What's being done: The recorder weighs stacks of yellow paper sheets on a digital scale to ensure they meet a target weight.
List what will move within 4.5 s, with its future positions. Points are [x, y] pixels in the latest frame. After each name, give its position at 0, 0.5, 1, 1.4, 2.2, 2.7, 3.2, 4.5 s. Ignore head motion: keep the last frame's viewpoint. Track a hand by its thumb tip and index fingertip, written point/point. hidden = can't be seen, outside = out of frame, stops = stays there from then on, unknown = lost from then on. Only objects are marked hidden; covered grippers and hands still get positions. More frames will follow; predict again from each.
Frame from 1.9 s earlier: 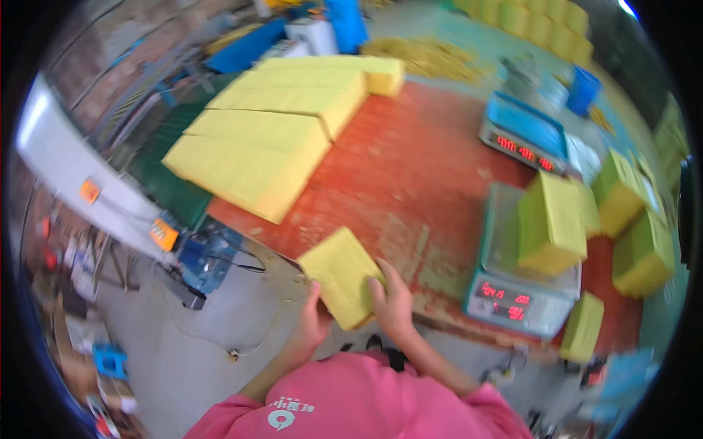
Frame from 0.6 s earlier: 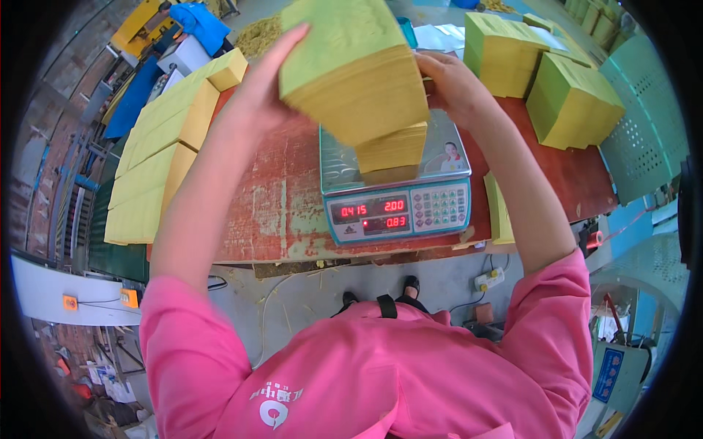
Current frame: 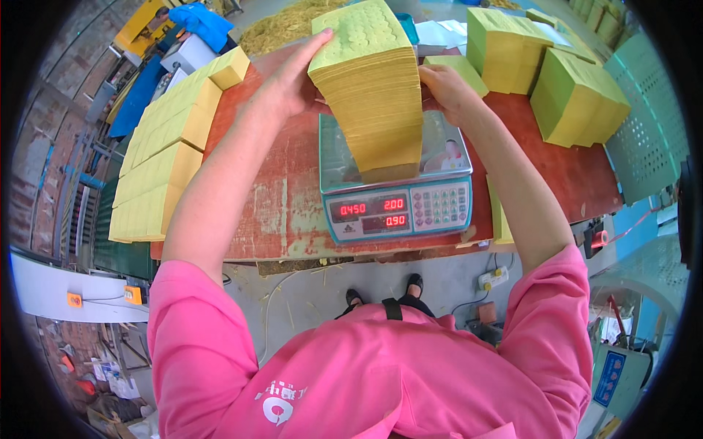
thick stack of yellow paper: [366, 64] [369, 68] [366, 64] [374, 86] stops
left hand: [336, 29]/[349, 50] [333, 33]/[344, 54] [351, 67]/[363, 58] [273, 127]/[278, 125] [259, 223]/[246, 210] [271, 144]/[269, 119] [340, 53]/[348, 26] [508, 248]/[512, 243]
right hand: [407, 69]/[399, 81] [410, 77]/[403, 89] [413, 64]/[392, 83] [479, 107]/[453, 100] [355, 291]/[350, 284] [375, 287]/[368, 280] [411, 283]/[404, 278] [549, 250]/[524, 246]

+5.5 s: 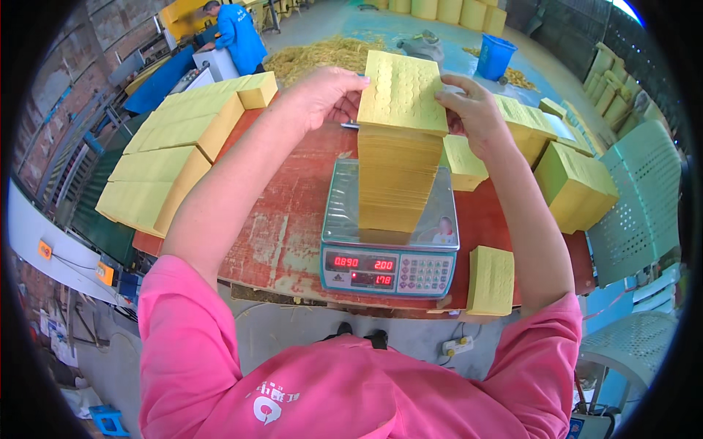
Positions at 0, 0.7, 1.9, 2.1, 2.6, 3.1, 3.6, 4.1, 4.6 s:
thin bunch of yellow paper sheets: [403, 92] [403, 106] hidden hidden [407, 115] [417, 106] [426, 103] [510, 272] [501, 272]
left hand: [368, 75]/[368, 91] [376, 97]/[366, 111] [256, 263]/[247, 250] [254, 263]/[248, 251] [332, 189]/[335, 167] [397, 130]/[401, 121] [400, 108]/[402, 106] [453, 336]/[471, 314] [371, 309]/[377, 294]
right hand: [439, 94]/[440, 82] [436, 109]/[440, 98] [457, 294]/[454, 287] [457, 291]/[454, 284] [457, 284]/[454, 276] [452, 295]/[450, 288] [462, 285]/[457, 278] [508, 283]/[511, 263] [505, 279]/[502, 260]

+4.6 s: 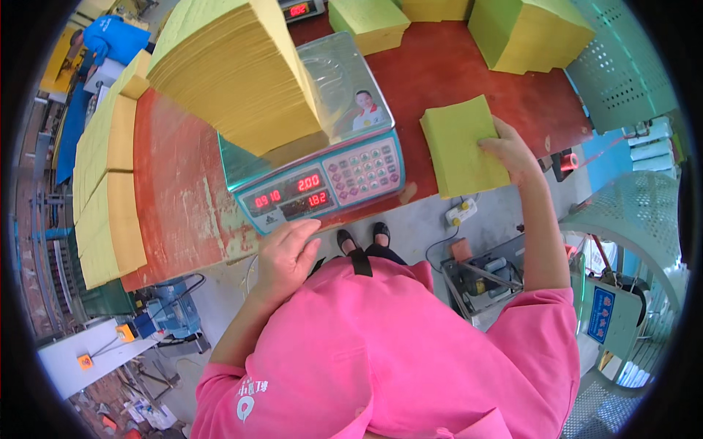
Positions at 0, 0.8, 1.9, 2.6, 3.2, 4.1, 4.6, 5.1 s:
thick stack of yellow paper: [220, 57] [220, 57] [220, 57] [220, 57] [220, 57] [206, 74] [220, 83] outside
thick stack of yellow paper: [275, 121] [275, 121] [275, 121] [275, 121] [275, 121] [267, 150] [296, 140] [439, 59]
thin bunch of yellow paper sheets: [467, 146] [422, 173] [422, 173] hidden hidden hidden hidden hidden
few yellow paper sheets: hidden hidden outside [476, 143] [464, 149] stops
left hand: [318, 242]/[316, 224] [165, 76]/[166, 45] [214, 63]/[211, 63] [258, 207]/[233, 175] [221, 213]/[195, 193] [171, 54]/[202, 60] [183, 60]/[218, 62] outside
right hand: [482, 145]/[470, 120] [470, 137]/[465, 120] [438, 120]/[421, 102] [499, 148]/[488, 123] [505, 136]/[506, 115] [294, 56]/[284, 63] [328, 177]/[311, 168] [454, 79]/[431, 68]

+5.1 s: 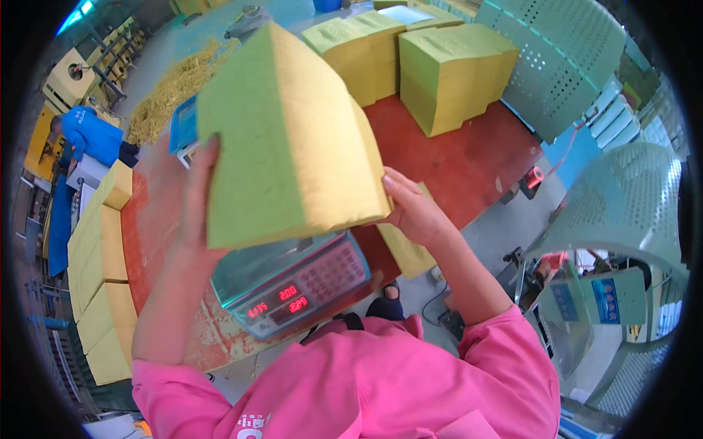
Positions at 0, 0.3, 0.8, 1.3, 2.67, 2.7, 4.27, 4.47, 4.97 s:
thick stack of yellow paper: [275, 143] [352, 102] [377, 78] [396, 75] stops
thick stack of yellow paper: [362, 170] [397, 135] [399, 128] [395, 122] stops
thick stack of yellow paper: [116, 184] [116, 184] [116, 184] [116, 184] [116, 184] [116, 184] [116, 184] [127, 208] [158, 298]
left hand: [213, 146]/[257, 133] [333, 93]/[341, 103] [370, 69]/[368, 87] [359, 148]/[340, 153] [291, 224]/[304, 203] [260, 232]/[275, 211] [135, 172]/[133, 165] [139, 184]/[133, 176] [166, 279]/[153, 261]
right hand: [383, 178]/[363, 171] [411, 135]/[395, 136] [423, 140]/[413, 137] [452, 217]/[447, 202] [432, 167]/[422, 147] [419, 167]/[407, 144] [215, 349]/[208, 333] [218, 349]/[211, 334] [214, 350]/[206, 339]

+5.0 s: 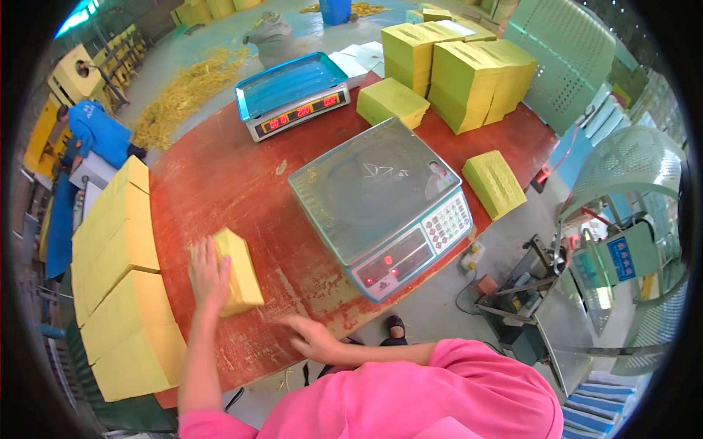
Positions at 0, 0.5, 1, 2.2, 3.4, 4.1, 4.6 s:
thick stack of yellow paper: [235, 272] [313, 357] [300, 354] [362, 182] [371, 169] stops
thick stack of yellow paper: [143, 299] [143, 299] [143, 299] [143, 299] [282, 348] [271, 368] [283, 333]
left hand: [224, 260]/[206, 241] [284, 360]/[256, 344] [288, 348]/[280, 331] [199, 327]/[182, 326] [265, 397]/[267, 383] [262, 401]/[264, 384] [247, 387]/[255, 354]
right hand: [292, 338]/[282, 326] [324, 356]/[311, 360] [336, 350]/[309, 330] [399, 167]/[379, 147] [276, 366]/[259, 325] [293, 359]/[287, 335] [330, 314]/[314, 295]

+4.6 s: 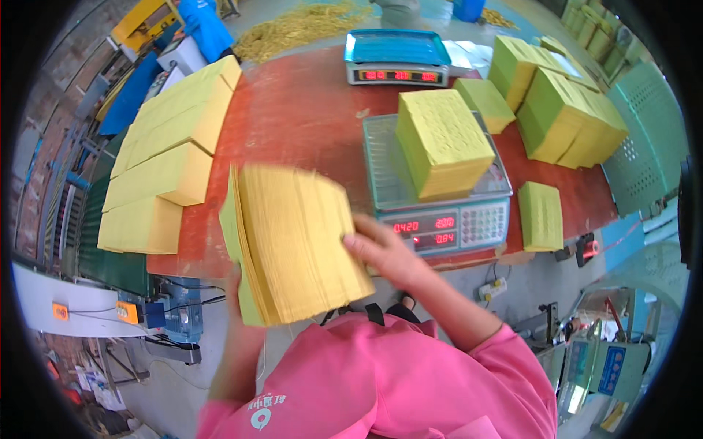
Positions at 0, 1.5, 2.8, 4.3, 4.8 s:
thick stack of yellow paper: [297, 244] [447, 89] stops
thin bunch of yellow paper sheets: hidden [426, 67] hidden [432, 48] [513, 162]
left hand: [238, 264]/[263, 243] [381, 95]/[378, 103] [287, 177]/[301, 176] [439, 69]/[441, 65] [524, 212]/[528, 197]
right hand: [347, 233]/[343, 218] [487, 110]/[468, 104] [494, 271]/[488, 260] [492, 255]/[486, 248] [583, 212]/[547, 181]

